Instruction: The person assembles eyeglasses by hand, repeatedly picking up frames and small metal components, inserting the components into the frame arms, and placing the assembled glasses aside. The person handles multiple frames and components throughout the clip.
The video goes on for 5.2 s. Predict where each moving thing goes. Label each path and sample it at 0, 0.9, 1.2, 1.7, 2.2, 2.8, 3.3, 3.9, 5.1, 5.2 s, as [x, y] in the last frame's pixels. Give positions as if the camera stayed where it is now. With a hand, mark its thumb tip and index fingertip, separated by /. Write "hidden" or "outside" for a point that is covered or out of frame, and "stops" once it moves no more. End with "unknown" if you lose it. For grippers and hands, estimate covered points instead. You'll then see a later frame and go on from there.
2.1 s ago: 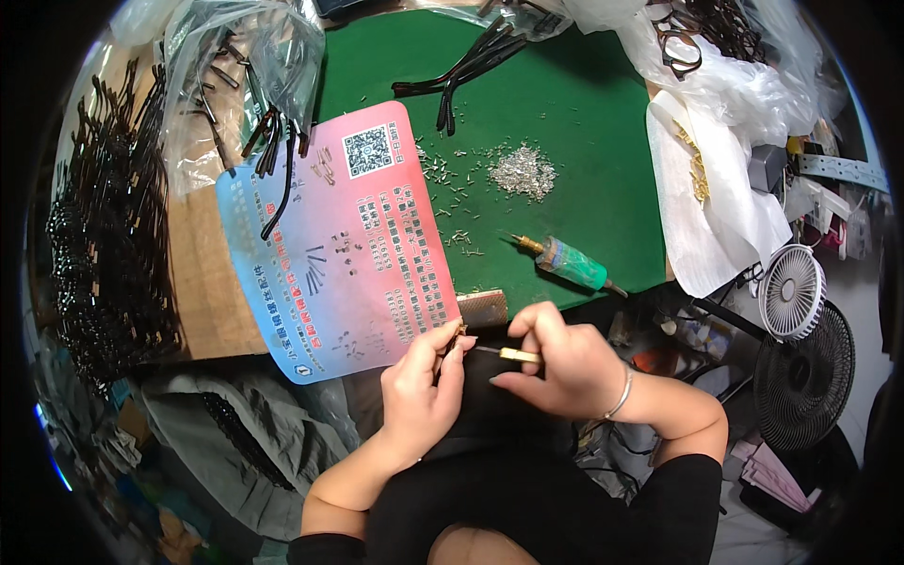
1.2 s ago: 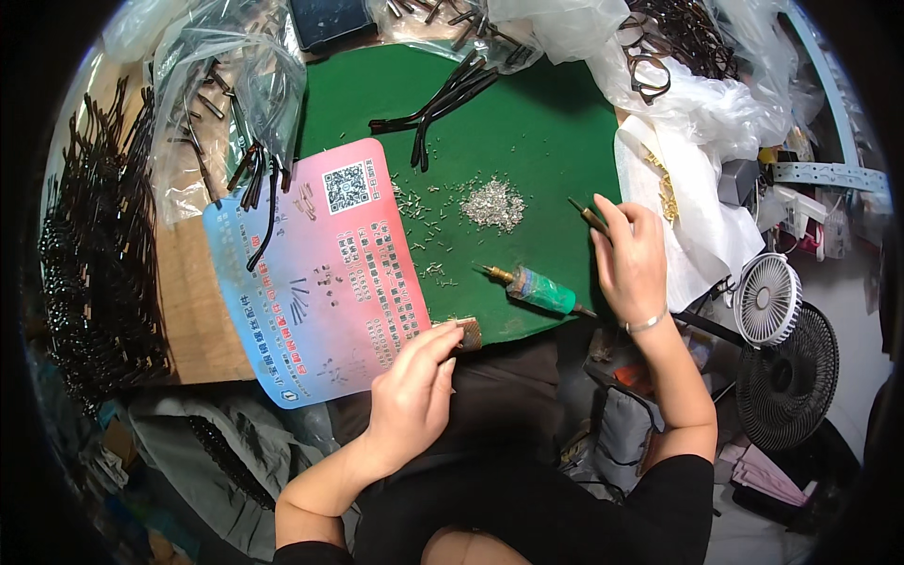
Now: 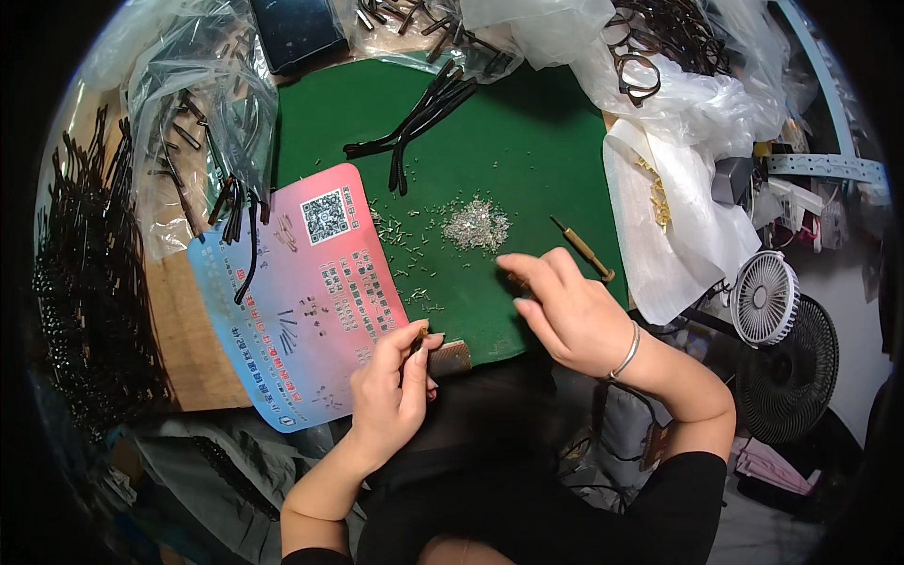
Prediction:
green electric screwdriver with brass tip: [534, 292] [518, 293] [464, 357] [458, 349] [457, 346] [483, 314] hidden hidden [525, 325] [515, 328]
dark tortoiseshell temple arm: [414, 352] [405, 350] [409, 350] [410, 347] [408, 345] hidden hidden [277, 347] hidden hidden
dark tortoiseshell temple arm: hidden hidden hidden hidden hidden hidden [373, 91] [337, 337] [460, 379] [461, 380]
left hand: [420, 350]/[419, 325] [412, 349]/[413, 323] [416, 346]/[412, 322] [413, 339]/[409, 314] [412, 339]/[410, 315] [463, 135]/[448, 123] [379, 90]/[366, 83] [263, 282]/[237, 203] [458, 385]/[476, 359] [460, 385]/[478, 360]
right hand: [520, 309]/[509, 258] [510, 307]/[479, 269] [468, 369]/[438, 340] [447, 353]/[430, 340] [439, 357]/[427, 329] [477, 330]/[465, 296] [578, 289]/[565, 276] [652, 201]/[660, 203] [489, 367]/[488, 351] [481, 372]/[481, 353]

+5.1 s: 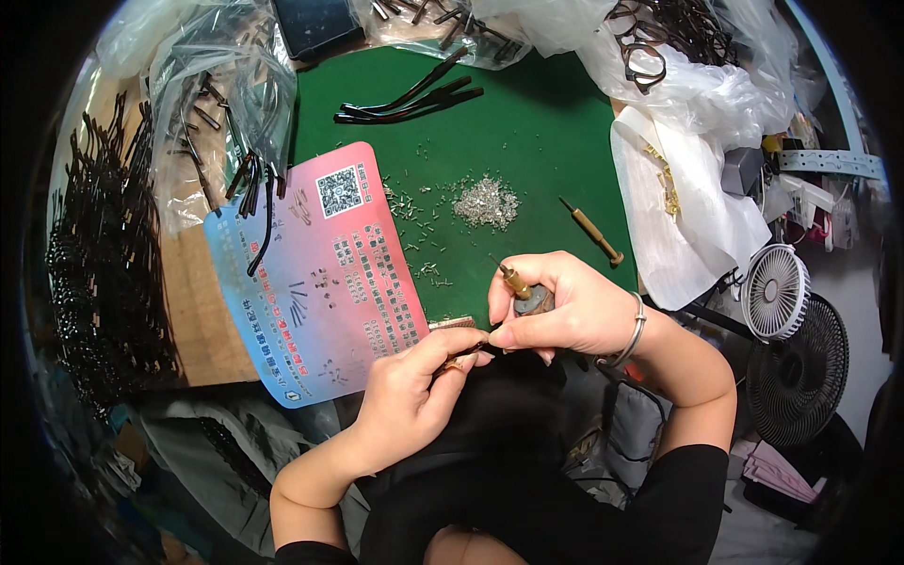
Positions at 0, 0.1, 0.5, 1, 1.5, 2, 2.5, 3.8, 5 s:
green electric screwdriver with brass tip: [531, 299] [522, 303] [508, 317] [530, 266] [515, 275] [512, 271] [460, 322] [498, 267] hidden
dark tortoiseshell temple arm: [466, 353] [467, 355] [466, 365] [426, 304] [414, 316] [417, 315] [418, 312] [408, 316] [377, 379]
left hand: [464, 360]/[483, 334] [466, 361]/[484, 335] [465, 366]/[486, 328] [426, 309]/[434, 278] [416, 319]/[424, 292] [423, 323]/[428, 291] [422, 323]/[422, 287] [404, 301]/[415, 275] [349, 297]/[353, 290]
right hand: [495, 339]/[494, 324] [487, 344]/[487, 327] [482, 351]/[487, 300] [515, 283]/[493, 247] [517, 287]/[483, 250] [513, 284]/[482, 250] [465, 336]/[451, 311] [489, 280]/[491, 259] [635, 116]/[649, 116]

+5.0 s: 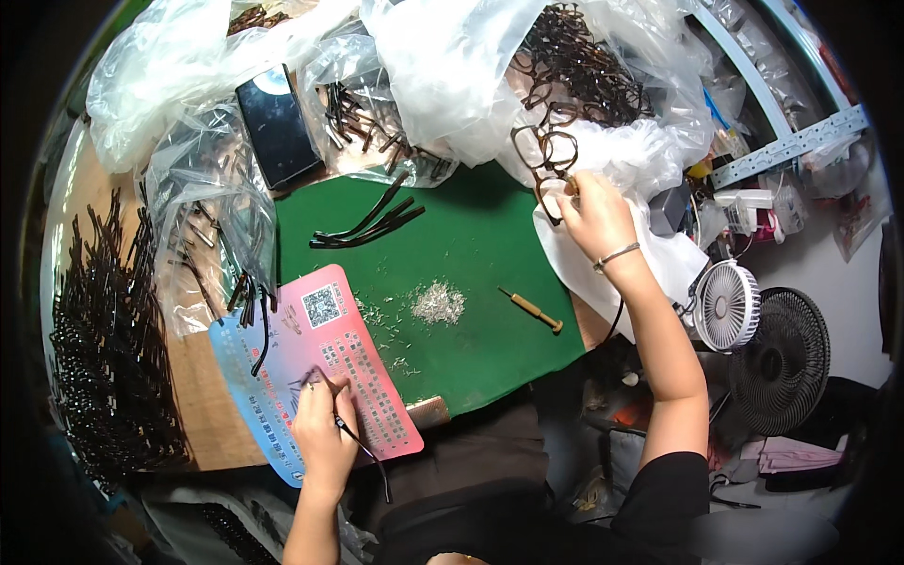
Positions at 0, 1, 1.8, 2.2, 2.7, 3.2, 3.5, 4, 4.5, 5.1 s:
green electric screwdriver with brass tip: hidden [432, 370] [449, 345] [441, 343] [435, 359] [428, 375] [424, 385] [424, 403] [431, 378] [438, 349]
dark tortoiseshell temple arm: hidden [382, 425] [392, 435] [395, 436] [384, 427] [385, 430] [394, 432] [393, 428] [329, 479] [409, 520]
dark tortoiseshell temple arm: [369, 453] [307, 410] [356, 452] [356, 451] [317, 382] [320, 385] [332, 394] [333, 431] [313, 356] [319, 353]
tortoiseshell eyeglass front frame: [544, 175] [410, 431] [399, 448] [398, 446] [390, 454] [394, 455] [399, 450] [401, 443] [365, 387] [365, 379]
left hand: [338, 388]/[341, 382] [363, 380]/[357, 376] [367, 397]/[372, 388] [369, 398]/[374, 390] [374, 389]/[375, 383] [374, 395]/[373, 386] [366, 390]/[370, 385] [361, 396]/[369, 377] [342, 393]/[340, 363] [407, 454]/[408, 443]
right hand: [558, 198]/[571, 194] [430, 381]/[424, 354] [436, 360]/[415, 336] [430, 357]/[407, 333] [436, 412]/[404, 396] [427, 410]/[389, 392] [427, 392]/[391, 382] [422, 399]/[403, 376] [446, 368]/[422, 343] [430, 365]/[402, 342]

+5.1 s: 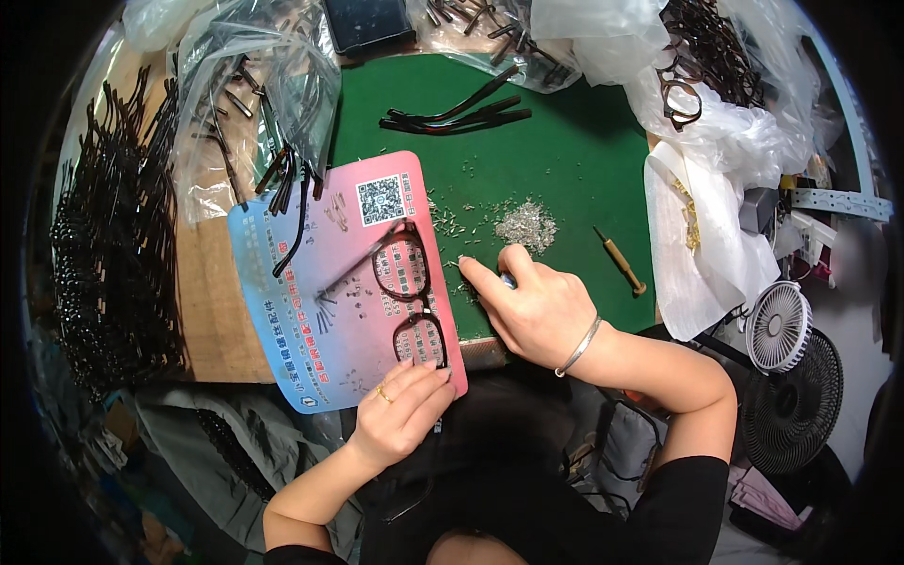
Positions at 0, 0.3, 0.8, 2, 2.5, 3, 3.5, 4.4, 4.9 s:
green electric screwdriver with brass tip: [508, 281] [515, 289] [519, 317] [493, 357] [477, 355] [490, 342] [494, 334] [679, 205] [550, 341]
dark tortoiseshell temple arm: [428, 473] [408, 446] [413, 447] [420, 453] [421, 447] [447, 368] [349, 259] stops
dark tortoiseshell temple arm: [360, 260] [327, 232] [261, 240] [295, 232] [303, 224] [302, 274] [273, 272] [222, 269] [222, 269]
tortoiseshell eyeglass front frame: [412, 301] [400, 292] [391, 301] [406, 295] [407, 292] [317, 330] [270, 348] stops
dark tortoiseshell temple arm: hidden hidden hidden hidden hidden hidden hidden [355, 365] [494, 380]
left hand: [442, 397]/[448, 385] [448, 371]/[444, 367] [442, 374]/[444, 371] [430, 370]/[429, 371] [435, 369]/[429, 371] [412, 382]/[418, 366] [300, 189]/[286, 172] [356, 308]/[352, 265] [498, 384]/[505, 356]
right hand: [494, 297]/[468, 264] [500, 313]/[470, 279] [503, 343]/[475, 314] [488, 379]/[462, 369] [485, 368]/[453, 351] [504, 366]/[484, 330] [497, 353]/[485, 319] [676, 210]/[679, 210] [518, 354]/[511, 339]

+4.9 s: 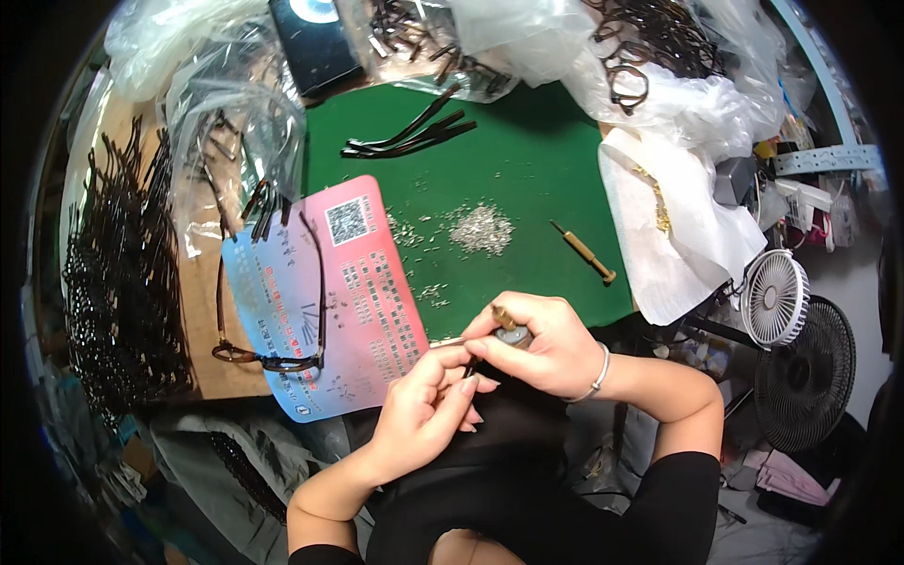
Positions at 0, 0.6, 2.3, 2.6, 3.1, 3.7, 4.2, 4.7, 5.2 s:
green electric screwdriver with brass tip: [511, 333] [509, 328] [457, 346] [458, 346] [473, 346] [460, 336] [496, 320] [663, 229] [675, 207]
dark tortoiseshell temple arm: [466, 376] [457, 359] [423, 335] [427, 333] [423, 330] [423, 328] [345, 205] [373, 246] [414, 431]
dark tortoiseshell temple arm: hidden hidden hidden hidden hidden [436, 136] [422, 165] [399, 216] [435, 360]
left hand: [469, 378]/[475, 352] [458, 369]/[467, 346] [426, 339]/[424, 313] [427, 335]/[425, 309] [421, 333]/[423, 308] [421, 330]/[425, 306] [455, 155]/[450, 137] [395, 228]/[412, 185] [425, 340]/[437, 322]
right hand: [480, 347]/[474, 334] [464, 338]/[464, 330] [467, 362]/[444, 336] [466, 359]/[447, 332] [453, 335]/[433, 333] [450, 346]/[438, 325] [494, 338]/[484, 307] [645, 240]/[650, 235] [654, 213]/[663, 214]

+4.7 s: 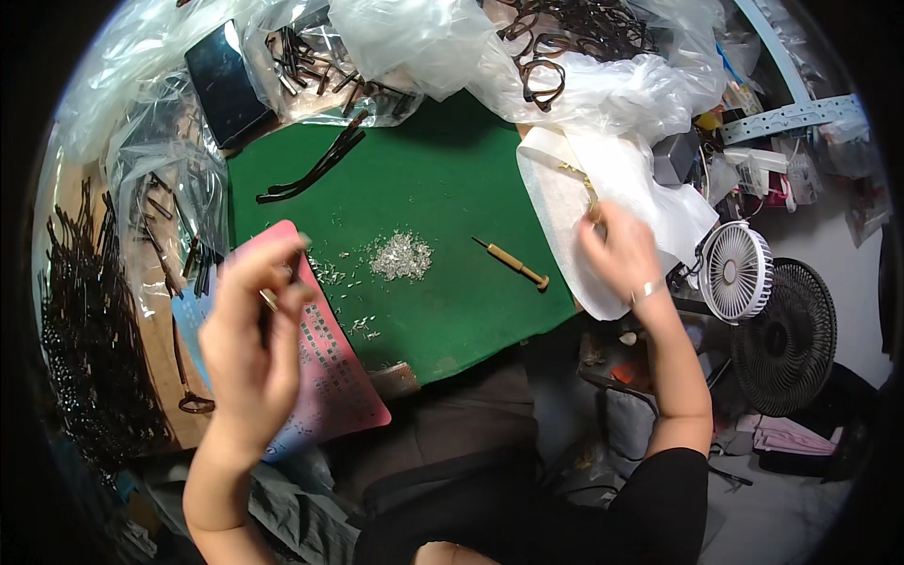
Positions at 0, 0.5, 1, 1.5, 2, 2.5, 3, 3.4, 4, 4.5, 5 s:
green electric screwdriver with brass tip: [599, 220] [610, 194] [441, 356] [434, 394] [416, 353] [445, 301] [442, 304] [409, 345] [394, 372] [384, 379] [392, 372]
dark tortoiseshell temple arm: [273, 305] [355, 465] [360, 440] [348, 445] [366, 421] [364, 378] [346, 414] [350, 401] [364, 385] [365, 381] [359, 379]
dark tortoiseshell temple arm: [294, 271] [365, 396] [394, 398] [396, 407] [396, 400] [371, 353] [356, 373] [356, 365] stops
left hand: [291, 284]/[296, 241] [350, 379]/[360, 360] [393, 405]/[408, 386] [398, 411]/[415, 404] [393, 408]/[409, 390] [365, 366]/[368, 339] [354, 380]/[358, 351] [359, 371]/[361, 345] [363, 377]/[354, 339] stops
right hand: [580, 235]/[586, 229] [587, 205]/[599, 204] [414, 385]/[414, 372] [420, 409]/[417, 398] [397, 399]/[395, 367] [437, 328]/[414, 294] [438, 320]/[405, 290] [422, 360]/[390, 331] [385, 376]/[374, 365] [394, 388]/[377, 361] [388, 388]/[372, 353]

